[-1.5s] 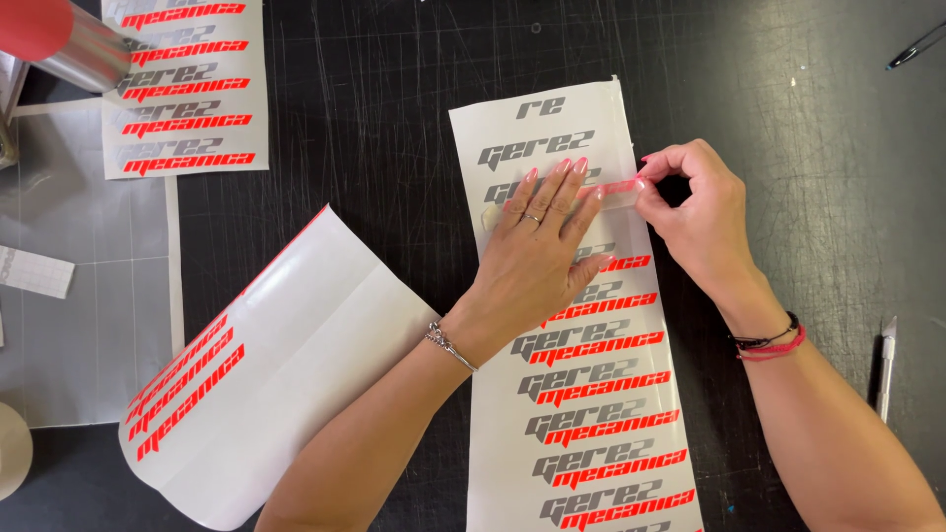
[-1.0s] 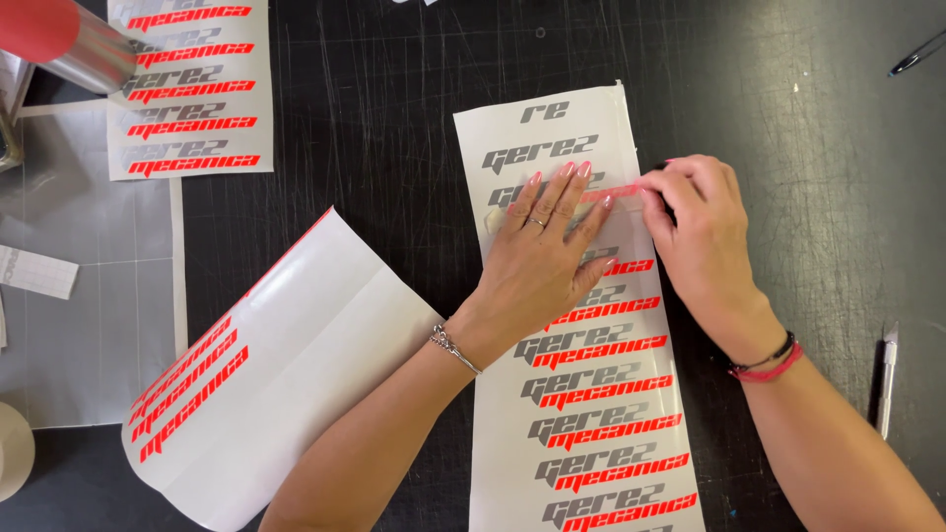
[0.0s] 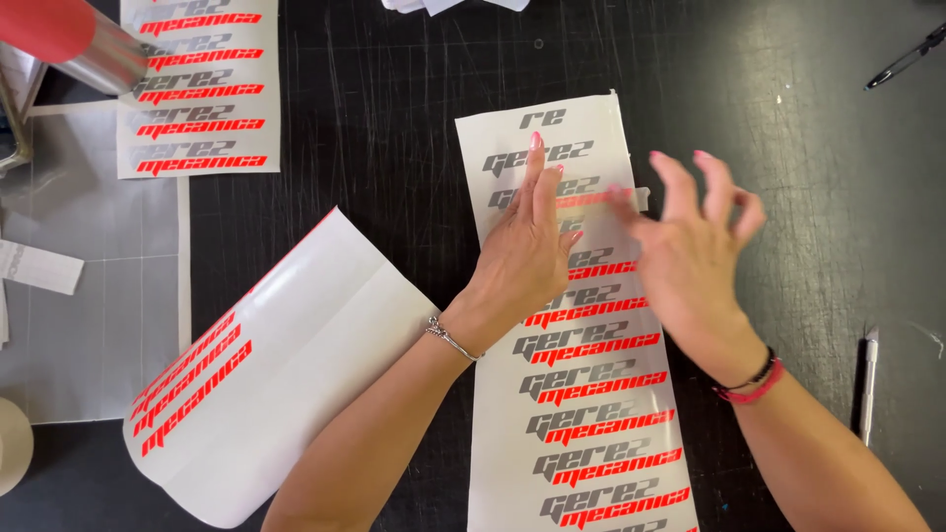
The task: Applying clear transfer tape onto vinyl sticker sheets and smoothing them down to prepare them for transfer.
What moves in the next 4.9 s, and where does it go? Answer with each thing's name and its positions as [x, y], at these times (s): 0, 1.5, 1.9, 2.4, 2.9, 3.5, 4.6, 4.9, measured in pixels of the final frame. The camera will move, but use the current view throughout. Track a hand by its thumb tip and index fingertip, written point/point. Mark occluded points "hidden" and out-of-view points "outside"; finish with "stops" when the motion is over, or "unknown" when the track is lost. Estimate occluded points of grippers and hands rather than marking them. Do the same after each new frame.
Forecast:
left hand: [570, 232]/[558, 178] [487, 209]/[491, 217] [497, 210]/[493, 219] [498, 215]/[494, 221] [489, 213]/[486, 222] [490, 216]/[485, 224] [485, 209]/[485, 220] [495, 212]/[487, 220]
right hand: [649, 224]/[603, 193] [662, 226]/[640, 193] [660, 221]/[641, 190] [661, 219]/[642, 191] [663, 221]/[643, 192] [658, 232]/[637, 194] [656, 246]/[608, 206] [677, 245]/[636, 201]

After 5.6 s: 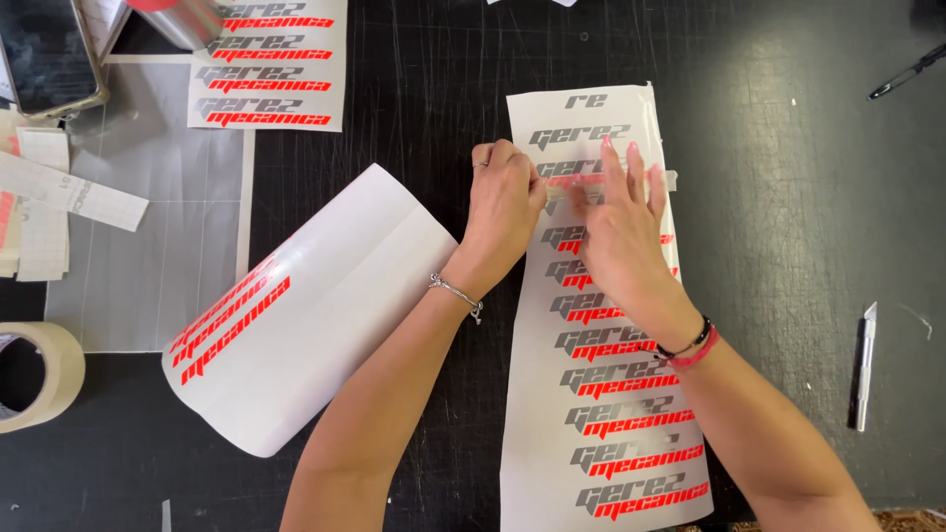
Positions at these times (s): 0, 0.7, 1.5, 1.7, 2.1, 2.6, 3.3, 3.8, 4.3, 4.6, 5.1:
strip of translucent transfer tape: [594, 185] [613, 183] [608, 182] [606, 179] [607, 182] [603, 182] [626, 178] [638, 179] [649, 180] [611, 183] [605, 183]
left hand: [535, 184]/[527, 194] [540, 181]/[533, 190] [535, 184]/[524, 192] [535, 184]/[524, 194] [538, 183]/[524, 193] [534, 185]/[524, 192] [534, 167]/[523, 189] [533, 176]/[537, 179] [541, 216]/[546, 166] [545, 218]/[544, 167] [549, 212]/[555, 183]
right hand: [603, 232]/[574, 197] [587, 230]/[578, 184] [582, 246]/[572, 187] [579, 239]/[553, 190] [572, 240]/[549, 188] [668, 230]/[654, 178] [532, 197]/[549, 191] [539, 189]/[556, 198] [549, 191]/[561, 193] [555, 189]/[572, 192] [557, 187]/[573, 192]

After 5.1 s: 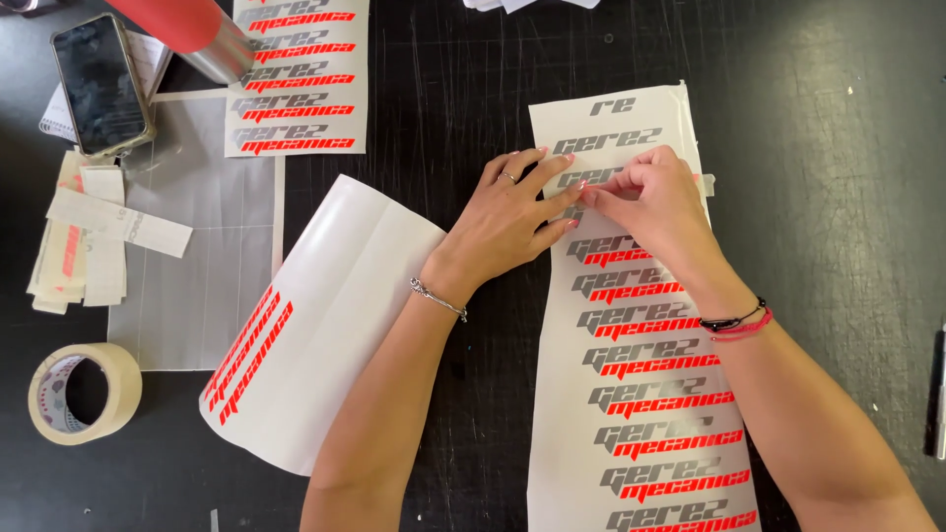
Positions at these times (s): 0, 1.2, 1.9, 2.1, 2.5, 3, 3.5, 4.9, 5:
strip of translucent transfer tape: [633, 191] [633, 190] [608, 195] [610, 197] [613, 194] [613, 195] [626, 197] stops
left hand: [574, 224]/[579, 192] [577, 226]/[584, 188] [578, 224]/[583, 185] [594, 232]/[599, 178] [595, 245]/[593, 187] [594, 244]/[598, 187] [596, 245]/[593, 191] [606, 241]/[606, 190] [606, 241]/[606, 188]
right hand: [581, 197]/[599, 201] [592, 202]/[608, 208] [601, 199]/[623, 207] [599, 198]/[622, 206] [608, 200]/[631, 209] [611, 203]/[634, 210] [644, 211]/[659, 213] [632, 203]/[652, 215] [633, 201]/[655, 213]

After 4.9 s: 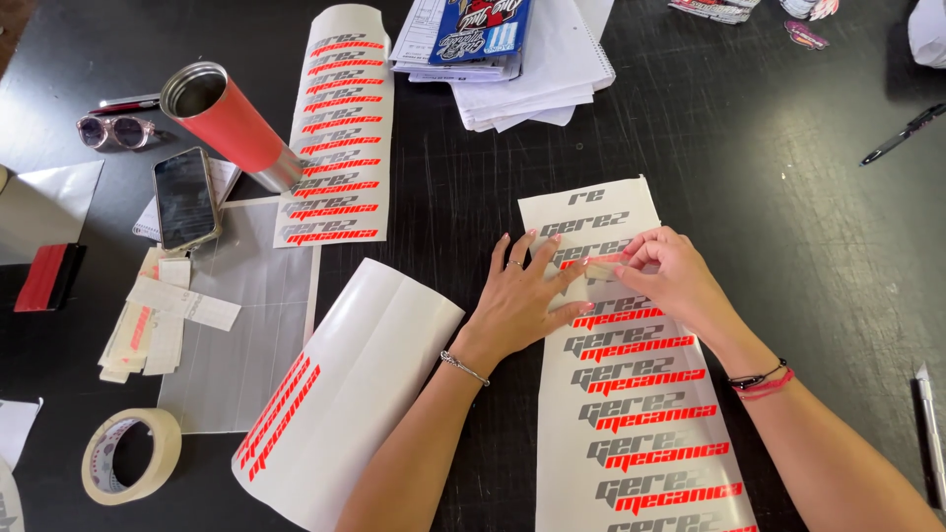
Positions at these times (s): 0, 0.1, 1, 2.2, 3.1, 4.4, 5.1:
strip of translucent transfer tape: [603, 269] [605, 268] [612, 266] [618, 266] [625, 262] [644, 264] [645, 263]
left hand: [588, 308]/[586, 264] [589, 308]/[586, 264] [591, 310]/[589, 251] [596, 307]/[595, 259] [599, 313]/[600, 262] [622, 298]/[609, 251] [626, 298]/[615, 256]
right hand: [607, 275]/[628, 285] [608, 273]/[630, 283] [626, 271]/[603, 268] [657, 267]/[625, 265] [669, 263]/[650, 263] [685, 263]/[659, 267] [684, 261]/[651, 264]

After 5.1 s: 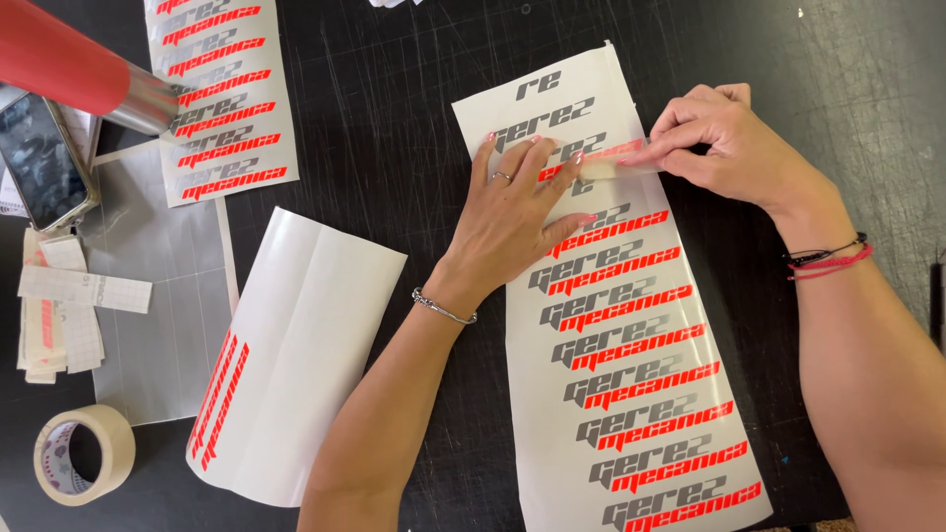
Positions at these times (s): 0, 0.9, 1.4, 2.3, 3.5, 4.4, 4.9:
strip of translucent transfer tape: [615, 163] [626, 160] [631, 157] [650, 156] [619, 160] [622, 158] [626, 155]
left hand: [591, 213]/[575, 160] [596, 216]/[589, 160] [596, 214]/[588, 159] [621, 210]/[603, 155] [619, 214]/[605, 152] [617, 207]/[606, 155] [615, 204]/[604, 157]
right hand: [663, 154]/[622, 162] [679, 146]/[648, 162] [690, 141]/[660, 152] [705, 142]/[652, 146] [612, 160]/[635, 147] [621, 158]/[636, 144] [645, 159]/[648, 143]

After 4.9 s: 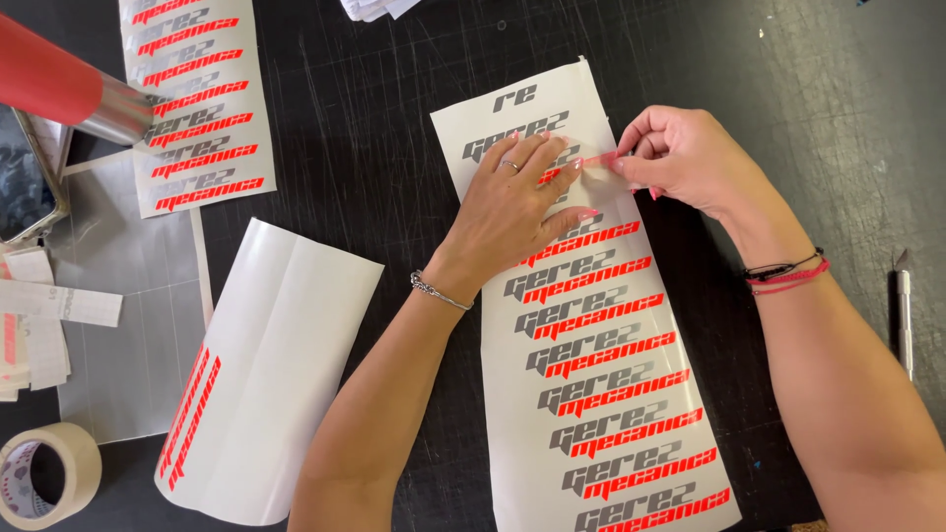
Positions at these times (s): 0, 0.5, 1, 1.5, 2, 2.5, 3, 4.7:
strip of translucent transfer tape: [602, 168] [606, 171] [616, 168] [627, 166] [640, 168] [657, 161] [662, 161] [677, 378]
left hand: [591, 216]/[581, 170] [592, 217]/[586, 168] [592, 210]/[584, 161] [592, 210]/[587, 162] [619, 214]/[614, 150] [609, 208]/[609, 154] [608, 207]/[607, 157] outside
right hand: [620, 173]/[623, 157] [622, 169]/[627, 159] [627, 163]/[663, 174] [641, 160]/[670, 173] [640, 158]/[678, 179] [671, 152]/[708, 172] [677, 151]/[711, 166] [710, 383]/[681, 322]

